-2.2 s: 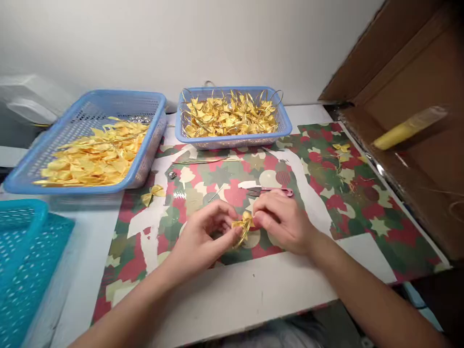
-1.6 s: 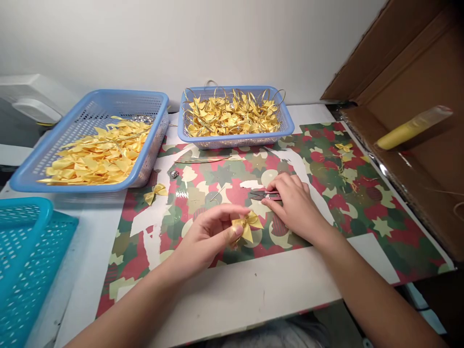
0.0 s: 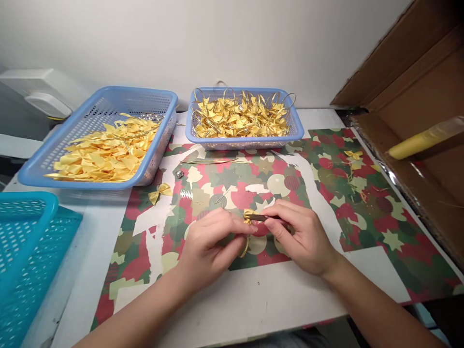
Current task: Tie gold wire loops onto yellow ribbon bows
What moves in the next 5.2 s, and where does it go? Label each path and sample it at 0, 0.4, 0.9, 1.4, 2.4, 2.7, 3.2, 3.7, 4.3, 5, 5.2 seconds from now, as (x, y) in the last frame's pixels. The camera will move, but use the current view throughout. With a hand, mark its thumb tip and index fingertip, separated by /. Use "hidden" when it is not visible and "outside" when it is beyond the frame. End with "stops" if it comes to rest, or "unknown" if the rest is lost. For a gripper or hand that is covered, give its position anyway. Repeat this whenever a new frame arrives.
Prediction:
yellow ribbon bow with gold loop: (248, 218) (248, 220) (243, 217) (243, 219) (243, 219) (245, 216) (254, 224) (247, 217) (234, 156) (253, 104) (259, 94)
pink-handled thread snips: (268, 219) (277, 208) (268, 223) (266, 223) (274, 218) (290, 191) (281, 225) (298, 197) (278, 192) (273, 189) (275, 189)
left hand: (239, 229)/(258, 234) (243, 224)/(238, 218) (247, 222)/(237, 224) (247, 225)/(238, 227) (245, 223)/(236, 225) (241, 225)/(245, 221) (245, 236)/(238, 243) (245, 225)/(235, 228) (240, 159)/(238, 158) (271, 85)/(265, 83) (263, 81)/(258, 79)
right hand: (268, 219)/(260, 224) (275, 210)/(267, 211) (266, 227)/(258, 215) (266, 227)/(259, 215) (271, 219)/(266, 213) (284, 193)/(281, 188) (254, 228)/(250, 224) (277, 200)/(263, 200) (275, 192)/(273, 188) (271, 190)/(269, 185) (270, 190)/(269, 185)

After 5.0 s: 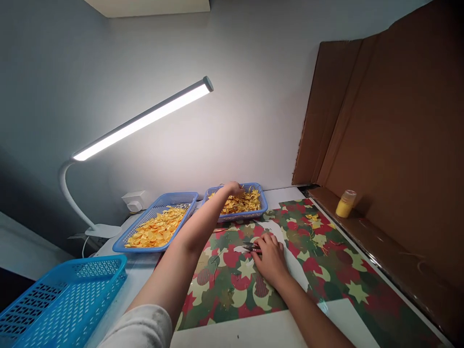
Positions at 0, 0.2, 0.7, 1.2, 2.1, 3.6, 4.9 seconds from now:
left hand: (248, 183)/(246, 182) (243, 183)/(242, 181) (209, 250)/(210, 250) (206, 264)/(211, 256) (204, 253)/(207, 255) (303, 244)/(293, 246) (273, 241)/(267, 249)
right hand: (255, 250)/(254, 246) (254, 250)/(254, 246) (243, 262)/(243, 262) (214, 268)/(215, 272) (220, 248)/(224, 251) (336, 294)/(330, 290) (348, 268)/(347, 271)

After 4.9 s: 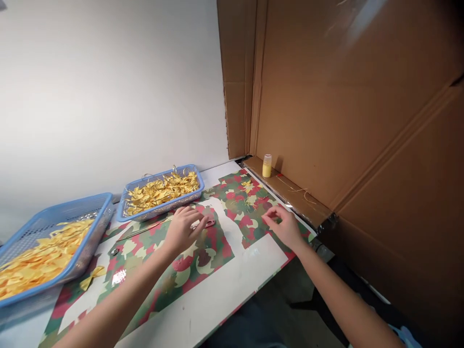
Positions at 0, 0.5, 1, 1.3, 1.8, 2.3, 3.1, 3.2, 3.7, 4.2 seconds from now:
spool of yellow thread: (267, 166) (267, 166) (264, 171) (231, 166) (159, 251) (154, 281) (160, 282) (158, 280) (166, 273) (172, 273)
left hand: (207, 218)/(204, 227) (162, 259)/(164, 264) (147, 261)/(140, 279) (160, 255)/(157, 247) (141, 282)/(138, 258) (147, 299)/(136, 281) (134, 311)/(130, 291) (136, 311)/(124, 296) (135, 302)/(130, 278) (140, 303)/(132, 290)
right hand: (265, 215)/(265, 218) (186, 254)/(192, 257) (257, 161)/(265, 156) (229, 156)/(235, 157) (165, 255)/(166, 235) (158, 289)/(158, 261) (174, 285)/(169, 286) (171, 290)/(173, 250) (184, 273)/(182, 254) (188, 269)/(184, 253)

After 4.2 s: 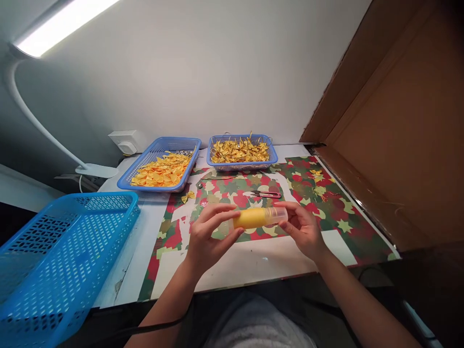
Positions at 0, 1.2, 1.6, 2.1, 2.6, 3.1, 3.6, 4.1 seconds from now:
spool of yellow thread: (258, 217) (296, 201) (364, 195) (345, 186) (323, 174) (303, 183) (404, 177) (421, 187)
left hand: (240, 227)/(241, 215) (208, 215)/(203, 219) (150, 203)/(148, 221) unknown
right hand: (278, 221)/(275, 207) (319, 200)/(316, 200) (386, 192)/(379, 201) unknown

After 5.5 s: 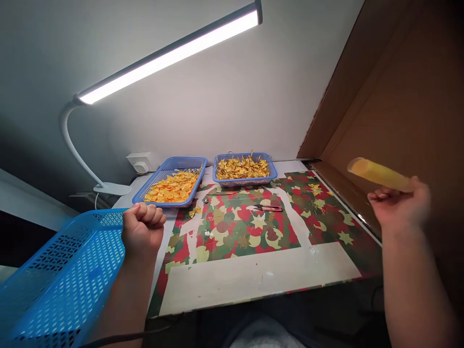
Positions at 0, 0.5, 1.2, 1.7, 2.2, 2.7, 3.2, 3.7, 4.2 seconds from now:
pink-handled thread snips: (268, 208) (268, 208) (268, 208) (268, 208) (268, 208) (268, 208) (268, 208) (259, 197) (226, 201)
spool of yellow thread: (380, 175) (382, 167) (386, 153) (227, 20) (282, 169) (279, 157) (223, 177) (211, 178) (209, 181)
left hand: (146, 203)/(136, 223) (101, 211)/(100, 229) (222, 222)/(218, 221) (214, 183)/(212, 150) (192, 193)/(181, 212) (204, 242)/(208, 203) (237, 175)/(236, 179) (228, 173)/(228, 185) (231, 177)/(228, 186)

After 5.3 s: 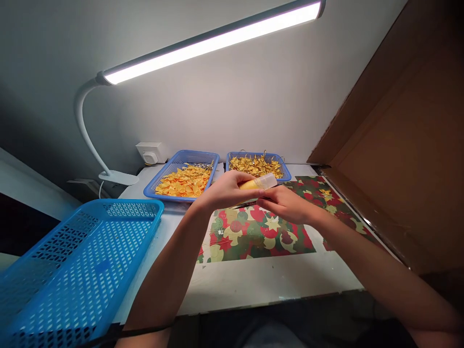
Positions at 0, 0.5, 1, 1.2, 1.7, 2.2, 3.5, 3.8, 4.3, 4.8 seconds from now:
pink-handled thread snips: (251, 202) (290, 183) (347, 152) (363, 151) (366, 154) (294, 203) (283, 207) (283, 207) (283, 207) hidden
spool of yellow thread: (256, 185) (254, 182) (326, 170) (356, 168) (351, 171) stops
left hand: (267, 195)/(254, 199) (265, 187)/(254, 196) (277, 187)/(275, 186) (271, 187)/(268, 188) (261, 178)/(258, 179) (245, 209)/(243, 207) (232, 190)/(227, 195) (234, 189)/(228, 195) (254, 201)/(260, 202) (254, 176)/(252, 191)
right hand: (257, 201)/(267, 211) (283, 189)/(299, 189) (331, 165)/(338, 162) (354, 158)/(357, 157) (355, 162)/(362, 162) (290, 206)/(296, 207) (230, 217)/(230, 219) (219, 220)/(222, 224) (249, 177)/(251, 183) (265, 161)/(265, 170)

